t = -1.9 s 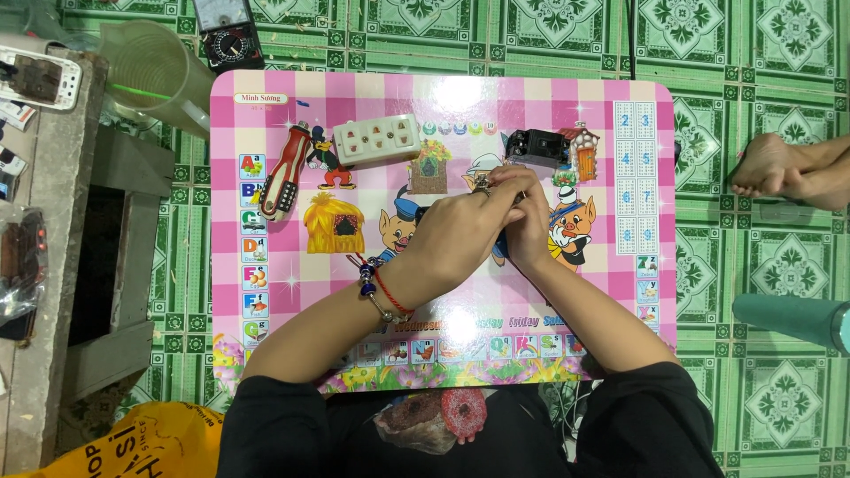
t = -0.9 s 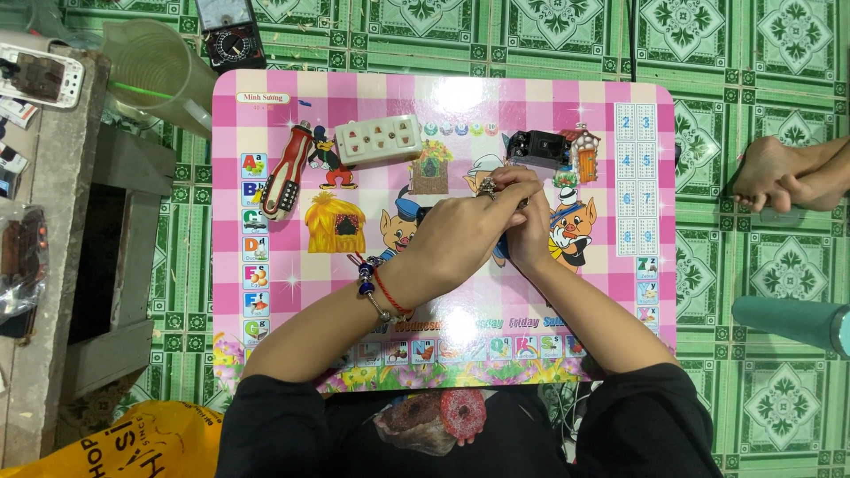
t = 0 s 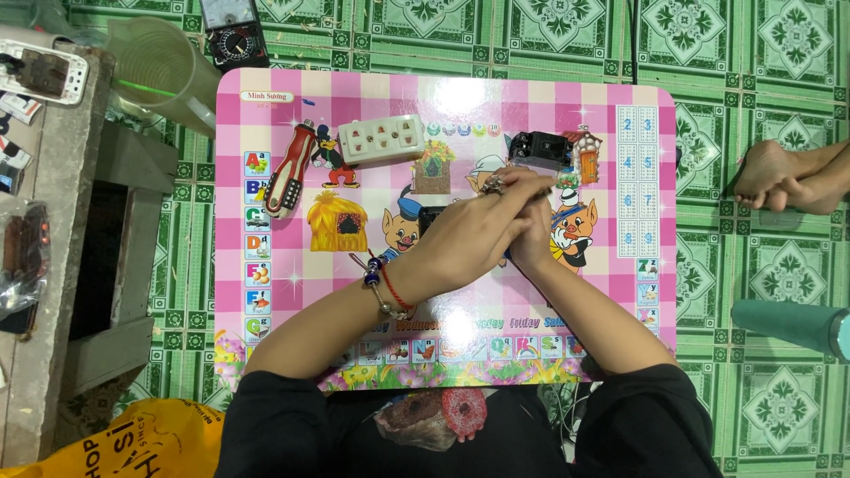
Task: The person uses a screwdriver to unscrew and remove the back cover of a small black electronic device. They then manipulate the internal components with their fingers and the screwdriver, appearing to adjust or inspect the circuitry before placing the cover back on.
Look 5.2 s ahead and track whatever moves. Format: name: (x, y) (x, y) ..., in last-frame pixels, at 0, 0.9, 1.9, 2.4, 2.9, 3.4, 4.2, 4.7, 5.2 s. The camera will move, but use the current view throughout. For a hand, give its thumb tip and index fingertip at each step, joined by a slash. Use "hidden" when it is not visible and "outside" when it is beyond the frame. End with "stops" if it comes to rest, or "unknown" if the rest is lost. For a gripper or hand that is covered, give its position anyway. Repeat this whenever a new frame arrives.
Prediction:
black power strip base with brass contacts and blue wires: (430, 216) hidden (472, 229) (473, 229) (471, 228) (470, 228) (486, 224) (458, 213) (458, 213)
long metal screwdriver shaft: hidden hidden (477, 182) (476, 183) (472, 182) (478, 181) (487, 169) (418, 105) (378, 197)
left hand: (530, 221)/(548, 183) (523, 219)/(517, 198) (499, 193)/(493, 187) (497, 191)/(494, 183) (496, 193)/(492, 183) (495, 193)/(509, 167) (513, 187)/(523, 169) (477, 158)/(481, 127) (430, 225)/(429, 212)
right hand: (526, 191)/(506, 182) (521, 196)/(504, 180) (473, 207)/(477, 204) (474, 204)/(478, 203) (475, 205)/(480, 201) (472, 205)/(475, 203) (502, 189)/(495, 195) (594, 149)/(570, 159) (467, 224)/(453, 250)

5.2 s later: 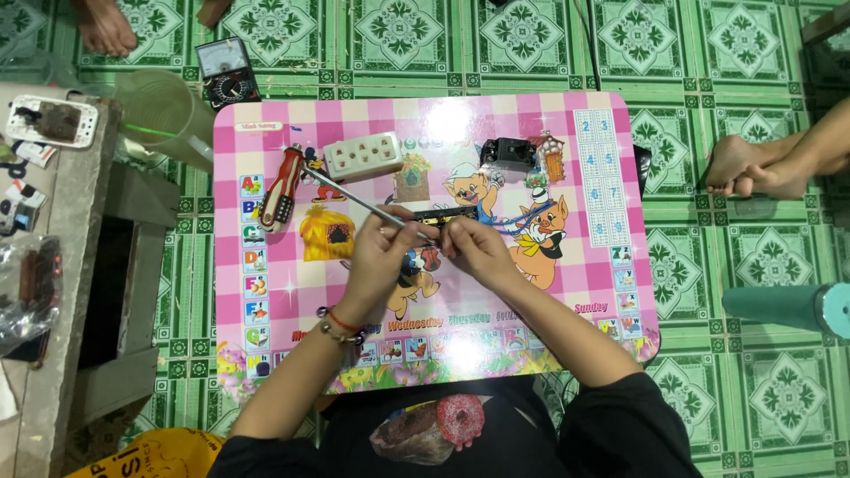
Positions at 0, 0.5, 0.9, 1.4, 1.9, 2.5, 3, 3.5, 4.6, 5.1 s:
long metal screwdriver shaft: (365, 203) (374, 234) (380, 247) (369, 260) (366, 272) (366, 275) (370, 278) (372, 283) (373, 273) (351, 251)
left hand: (415, 224)/(413, 214) (431, 250)/(419, 244) (440, 247)/(425, 241) (434, 246)/(420, 245) (436, 248)/(429, 249) (434, 249)/(428, 252) (435, 250)/(430, 254) (433, 253)/(432, 256) (432, 247)/(428, 232) (414, 231)/(397, 204)
right hand: (450, 224)/(440, 250) (448, 235)/(440, 264) (462, 230)/(452, 251) (449, 230)/(438, 244) (447, 229)/(430, 237) (448, 229)/(427, 233) (449, 229)/(432, 248) (454, 231)/(435, 238) (454, 232)/(444, 247) (497, 202)/(462, 230)

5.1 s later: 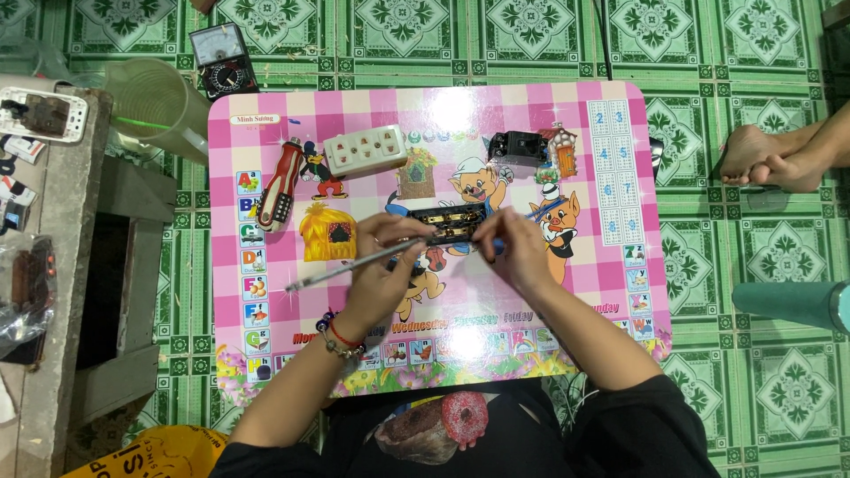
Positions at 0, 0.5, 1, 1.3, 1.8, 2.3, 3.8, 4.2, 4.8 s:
black power strip base with brass contacts and blue wires: (448, 223) (445, 227) (446, 244) stops
long metal screwdriver shaft: (356, 264) (366, 236) (367, 224) (377, 216) (400, 205) (411, 203) (448, 214) (425, 217) (433, 216)
left hand: (422, 242)/(404, 215) (406, 225)/(391, 208) (409, 225)/(386, 196) (418, 228)/(404, 197) (426, 228)/(418, 187) (435, 229)/(434, 195) (437, 233)/(442, 221) (432, 228)/(440, 219) (437, 234)/(437, 223)
right hand: (508, 209)/(471, 237) (453, 250)/(451, 204) (450, 263)/(442, 222) stops

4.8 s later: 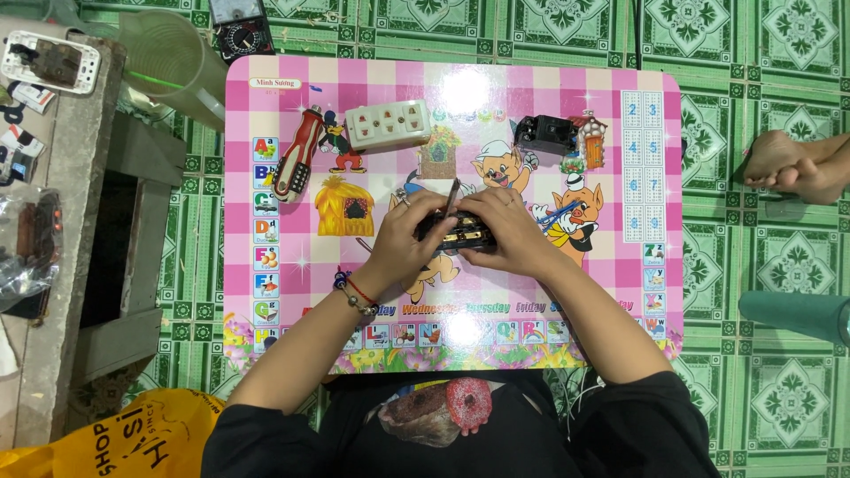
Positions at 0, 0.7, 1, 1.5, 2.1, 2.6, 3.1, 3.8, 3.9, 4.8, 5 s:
long metal screwdriver shaft: (452, 199) (450, 202) (461, 208) (443, 187) (456, 211) (397, 178) (399, 186) (390, 200) (390, 200) (402, 197) (397, 197)
left hand: (454, 218)/(455, 207) (454, 216)/(456, 199) (452, 220)/(453, 210) (442, 210)/(450, 204) (447, 219)/(457, 215) (423, 201)/(428, 194) (428, 200)/(430, 191) (425, 206)/(426, 199) (427, 207)/(429, 199) (434, 210)/(436, 192) (438, 211)/(438, 191)
right hand: (459, 251)/(455, 205) (458, 252)/(454, 206) (456, 253)/(459, 211) (457, 253)/(452, 205) (463, 253)/(462, 209) (506, 172)/(501, 162) (497, 173)/(498, 167) (473, 210)/(470, 200) (474, 211)/(470, 199) (467, 218)/(465, 199) (466, 220)/(462, 202)

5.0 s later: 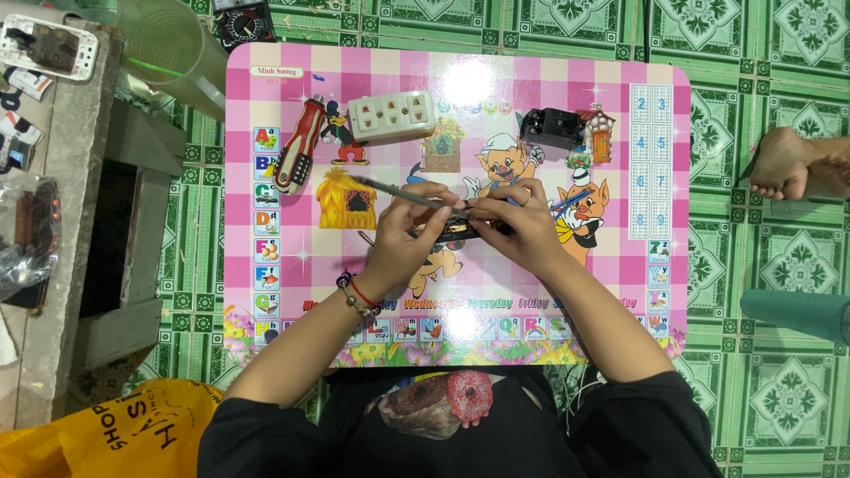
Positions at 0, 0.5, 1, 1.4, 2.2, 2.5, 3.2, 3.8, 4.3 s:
black power strip base with brass contacts and blue wires: (464, 227) (463, 229) (478, 219) (483, 221) (484, 219) (485, 218) (475, 222) (466, 222) (466, 222)
long metal screwdriver shaft: (405, 194) (403, 199) (441, 197) (468, 179) (478, 190) (482, 188) (499, 201) (509, 198) (524, 192)
left hand: (447, 209)/(447, 188) (440, 207)/(441, 178) (466, 215)/(477, 181) (476, 207)/(482, 161) (479, 214)/(485, 181) (481, 211)/(487, 177) (492, 228)/(494, 198) (449, 249)/(458, 204) (450, 246)/(458, 202)
right hand: (474, 217)/(471, 199) (475, 217)/(472, 198) (521, 169)/(501, 158) (512, 173)/(495, 163) (510, 174)/(493, 164) (513, 177)/(495, 166) (494, 210)/(483, 193) (483, 205)/(500, 204) (499, 201)/(509, 205)

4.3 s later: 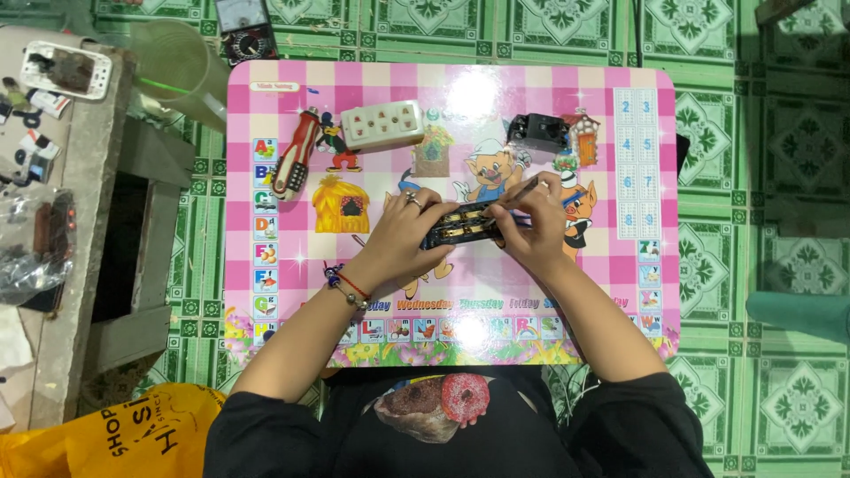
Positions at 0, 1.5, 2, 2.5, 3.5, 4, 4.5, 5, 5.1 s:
long metal screwdriver shaft: (518, 195) (559, 189) (533, 200) stops
left hand: (449, 250)/(455, 207) (453, 222)/(448, 194) (447, 212)/(446, 207) (450, 215)/(450, 209) (457, 242)/(458, 205) stops
right hand: (493, 204)/(503, 209) (547, 187)/(544, 186) (528, 197)/(526, 198) (502, 210)/(503, 192) (487, 212)/(488, 209) (490, 214)/(492, 211) (502, 210)/(501, 206) stops

